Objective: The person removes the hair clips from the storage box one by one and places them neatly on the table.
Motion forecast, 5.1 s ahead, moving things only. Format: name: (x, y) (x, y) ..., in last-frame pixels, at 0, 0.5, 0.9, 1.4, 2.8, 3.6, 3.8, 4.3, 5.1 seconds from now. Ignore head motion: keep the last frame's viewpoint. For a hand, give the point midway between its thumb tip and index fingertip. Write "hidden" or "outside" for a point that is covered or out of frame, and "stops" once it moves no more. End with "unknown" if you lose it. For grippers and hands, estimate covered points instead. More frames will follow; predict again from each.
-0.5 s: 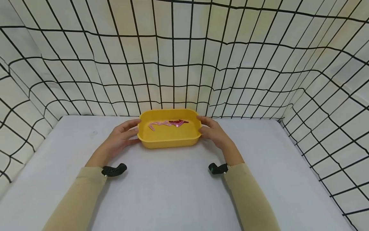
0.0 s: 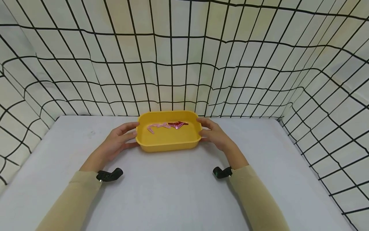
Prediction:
yellow plastic storage box: (169, 131) (169, 134) (170, 137) (171, 139) (171, 141) stops
pink hair clip: (150, 130) (150, 130) (150, 130) (150, 130) (150, 130) (150, 130) (150, 130) (150, 130) (149, 142)
left hand: (132, 128) (133, 131) (133, 134) (133, 136) stops
right hand: (190, 126) (191, 130) (193, 133) (194, 136) (194, 137) (195, 134) (196, 131) (167, 124) (148, 133)

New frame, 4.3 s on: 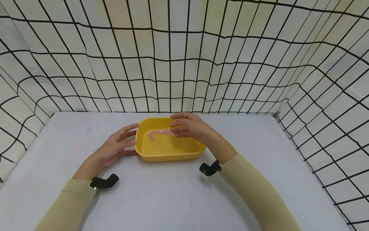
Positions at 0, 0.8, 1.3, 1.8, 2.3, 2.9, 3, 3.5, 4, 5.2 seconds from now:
pink hair clip: (151, 137) (151, 136) (144, 137) (144, 136) (143, 134) (156, 130) (157, 128) (161, 127) hidden (191, 117)
right hand: (165, 120) (146, 129) (140, 130) (137, 132) (136, 133) (146, 127) (149, 126) (154, 123) (156, 123) (183, 115)

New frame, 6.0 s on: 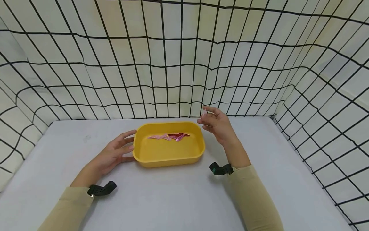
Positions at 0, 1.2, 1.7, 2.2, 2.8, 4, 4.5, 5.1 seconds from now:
pink hair clip: (205, 114) (209, 130) (208, 135) (208, 137) (208, 138) hidden (207, 138) (207, 138)
pink hair clip: (166, 137) (166, 137) (166, 137) (166, 137) (166, 137) (166, 137) (165, 137) (163, 150)
right hand: (195, 111) (202, 124) (201, 130) (200, 134) (202, 133) (173, 125) (159, 133) (154, 140)

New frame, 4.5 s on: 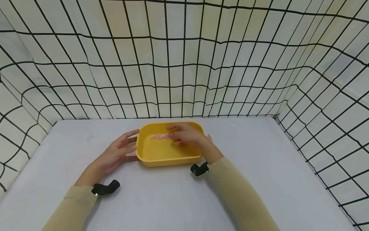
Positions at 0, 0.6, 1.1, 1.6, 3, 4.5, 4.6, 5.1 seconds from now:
pink hair clip: (168, 137) (166, 150) (166, 154) hidden (172, 138) (173, 136) (173, 136) (173, 140)
right hand: (162, 133) (157, 140) (159, 144) (153, 153) (163, 135) (165, 132) stops

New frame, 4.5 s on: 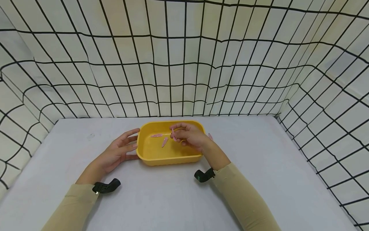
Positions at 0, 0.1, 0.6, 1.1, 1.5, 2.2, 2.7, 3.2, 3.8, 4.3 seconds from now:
pink hair clip: (174, 135) (174, 135) (174, 139) (175, 137) (186, 131) (210, 122) (212, 122) (216, 122) (218, 123) (218, 126)
right hand: (166, 131) (166, 131) (166, 131) (168, 131) (179, 129) (204, 119) (205, 120) (207, 123) (210, 124) (210, 126)

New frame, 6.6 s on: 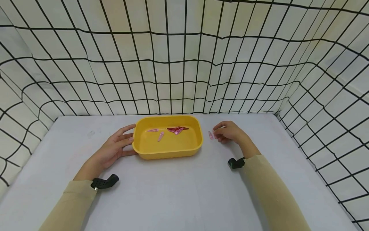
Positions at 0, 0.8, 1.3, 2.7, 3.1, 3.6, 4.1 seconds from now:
pink hair clip: (161, 137) (161, 137) (161, 137) (161, 137) (160, 136) (148, 140) hidden
right hand: (207, 131) (195, 122) (181, 121) (158, 131) (154, 129) (141, 131) (134, 134)

